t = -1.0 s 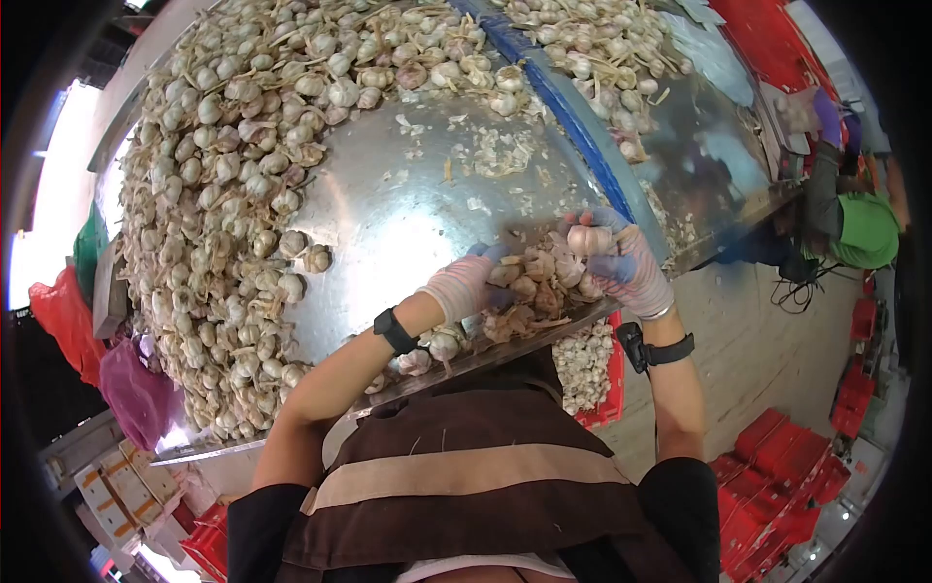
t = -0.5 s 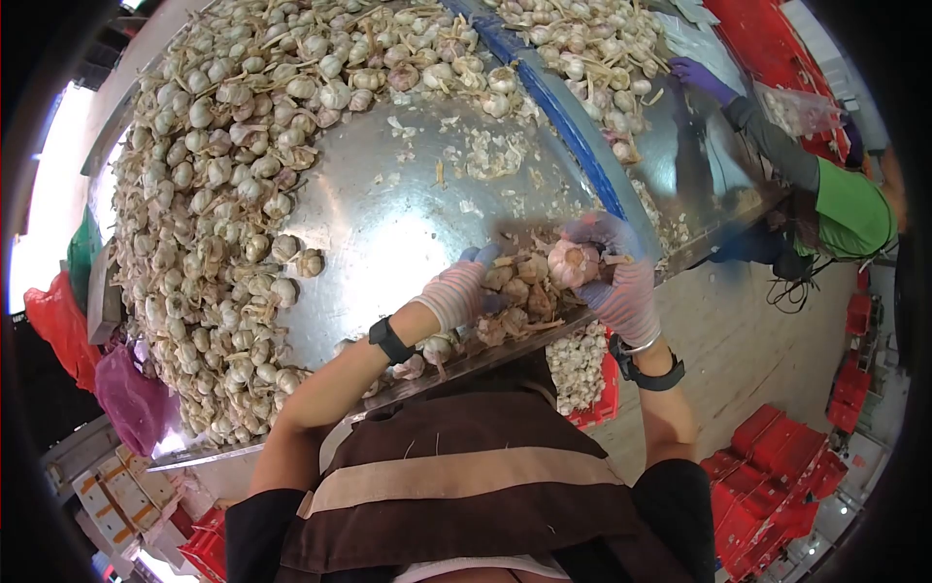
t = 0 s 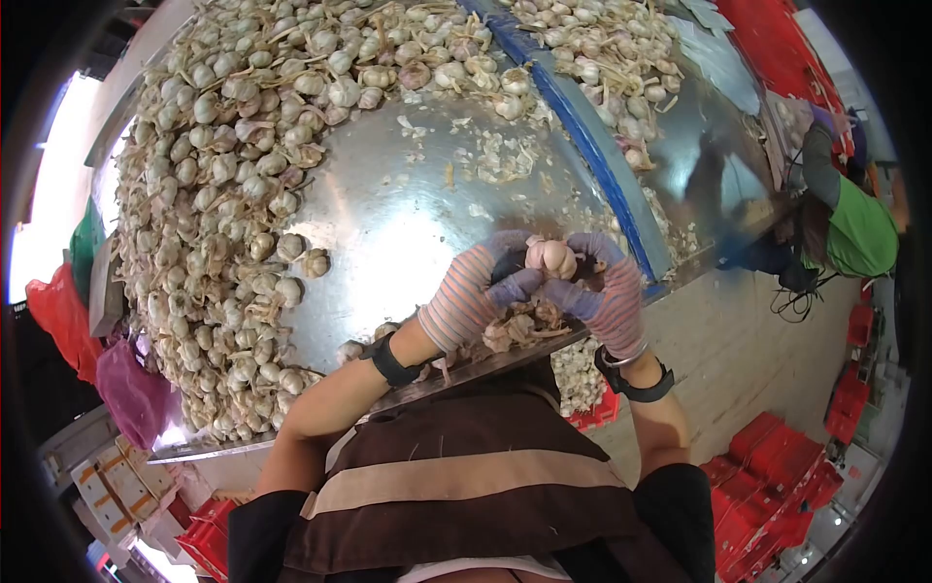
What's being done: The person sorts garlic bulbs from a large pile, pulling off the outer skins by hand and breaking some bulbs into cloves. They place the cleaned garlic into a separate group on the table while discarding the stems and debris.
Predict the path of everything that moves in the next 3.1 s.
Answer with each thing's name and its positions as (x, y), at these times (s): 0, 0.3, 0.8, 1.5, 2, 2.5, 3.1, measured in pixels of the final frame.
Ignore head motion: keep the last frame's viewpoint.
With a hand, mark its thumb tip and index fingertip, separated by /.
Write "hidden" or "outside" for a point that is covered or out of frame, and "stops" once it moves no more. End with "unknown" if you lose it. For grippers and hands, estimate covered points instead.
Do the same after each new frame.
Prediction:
pinkish peeled garlic bulb: (550, 258) (539, 259) (532, 235) (540, 268) hidden hidden hidden
bunch of brownish garlic bulbs and pieces: (523, 321) (523, 321) (523, 321) (548, 298) (562, 311) hidden hidden
left hand: (534, 277)/(534, 239) (533, 271)/(539, 232) (516, 263)/(502, 199) (497, 338)/(519, 257) (537, 325)/(556, 244) (595, 398)/(625, 354) (405, 387)/(417, 319)
right hand: (549, 289)/(562, 249) (546, 280)/(556, 235) (528, 267)/(541, 216) (584, 268)/(581, 256) (571, 273)/(551, 278) (646, 377)/(652, 350) (552, 268)/(549, 229)

